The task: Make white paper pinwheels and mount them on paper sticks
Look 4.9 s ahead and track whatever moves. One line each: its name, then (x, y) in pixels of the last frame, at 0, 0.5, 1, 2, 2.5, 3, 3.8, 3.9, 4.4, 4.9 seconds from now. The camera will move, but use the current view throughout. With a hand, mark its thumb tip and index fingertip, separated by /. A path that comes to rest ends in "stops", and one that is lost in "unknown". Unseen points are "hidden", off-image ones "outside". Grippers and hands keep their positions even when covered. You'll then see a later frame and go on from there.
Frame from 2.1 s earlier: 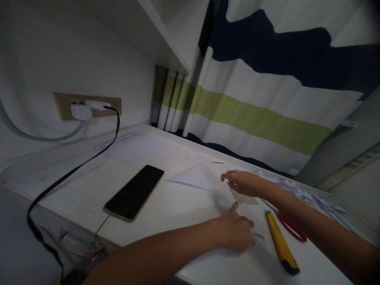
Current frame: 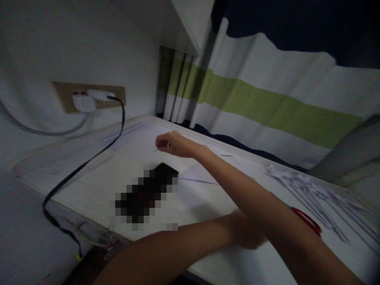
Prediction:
white paper pinwheel: hidden (273, 225) (272, 225) (264, 218) (272, 218) (273, 222) (292, 211) (294, 211) (299, 207) (301, 204)
small thin pin: (156, 150) (273, 209) (271, 220) hidden hidden hidden hidden hidden hidden hidden
right hand: (161, 150)/(158, 152) (280, 209)/(275, 210) (275, 221)/(272, 222) (274, 223)/(271, 225) (279, 229)/(275, 229) (277, 227)/(271, 224) (297, 221)/(289, 222) (300, 222)/(290, 223) (307, 219)/(301, 221) (308, 224)/(297, 221)

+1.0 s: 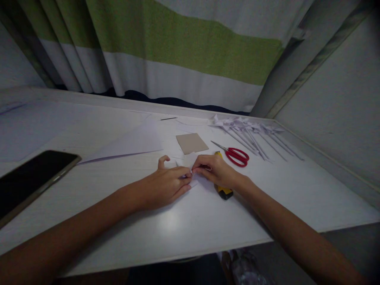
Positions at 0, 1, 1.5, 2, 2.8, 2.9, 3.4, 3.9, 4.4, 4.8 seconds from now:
white paper pinwheel: (193, 176) (185, 173) (194, 169) (195, 173) (204, 155) (205, 155) (205, 149) (206, 144) (204, 150) (203, 156)
left hand: (189, 186)/(193, 184) (182, 169)/(179, 165) (199, 176)/(190, 176) (197, 179)/(193, 181) (203, 157)/(200, 156) (203, 157)/(201, 155) (211, 156)/(206, 153) (212, 158)/(202, 146) (208, 161)/(202, 151) (206, 162)/(202, 155)
right hand: (195, 171)/(195, 173) (194, 173)/(194, 176) (200, 177)/(200, 177) (200, 175)/(198, 174) (207, 163)/(205, 167) (208, 163)/(206, 168) (213, 158)/(211, 162) (211, 163)/(206, 163) (212, 166)/(208, 168) (211, 167)/(207, 170)

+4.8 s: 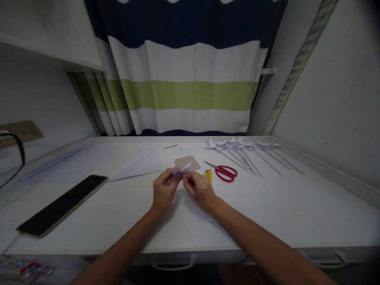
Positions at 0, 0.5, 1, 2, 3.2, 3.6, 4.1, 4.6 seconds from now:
white paper pinwheel: (181, 171) (181, 172) (179, 169) (175, 185) (171, 191) (172, 192) (173, 195) (175, 194)
left hand: (183, 176)/(181, 171) (183, 176)/(183, 172) (183, 176)/(181, 170) (171, 181)/(170, 186) (163, 190)/(168, 190) (167, 190)/(168, 196) (169, 191)/(168, 195) (171, 192)/(169, 194)
right hand: (185, 179)/(185, 182) (185, 179)/(184, 183) (184, 179)/(184, 182) (181, 184)/(180, 184) (180, 186)/(179, 186) (179, 188)/(178, 189) (179, 190)/(177, 191) (182, 192)/(177, 192)

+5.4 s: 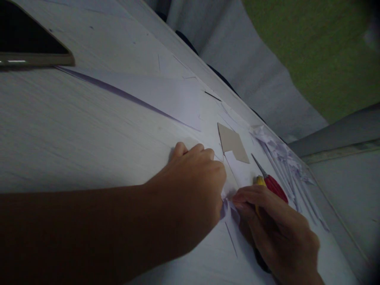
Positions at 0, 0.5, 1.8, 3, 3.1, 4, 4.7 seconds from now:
white paper pinwheel: (228, 206) (228, 206) (248, 224) (297, 175) (294, 172) (272, 165) (280, 170)
left hand: (219, 191)/(214, 191) (219, 191)/(213, 191) (268, 250)/(264, 257) (310, 192)/(275, 176) (306, 191)/(272, 176) (278, 174)/(251, 172) (282, 176)/(258, 182)
right hand: (240, 206)/(234, 205) (240, 205)/(233, 205) (248, 212)/(235, 211) (306, 203)/(281, 199) (301, 203)/(278, 196) (284, 194)/(266, 193) (287, 190)/(270, 190)

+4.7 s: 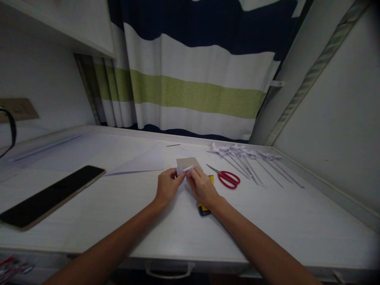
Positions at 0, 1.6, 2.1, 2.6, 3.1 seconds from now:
white paper pinwheel: (185, 171) (199, 167) (199, 170) (207, 161) (217, 155)
rolled white paper stick: hidden hidden (61, 143) (155, 117) (193, 147)
right hand: (188, 177)/(187, 180) (201, 170)/(203, 167) (201, 171)/(204, 167) (208, 164)/(211, 160) (221, 156)/(222, 153)

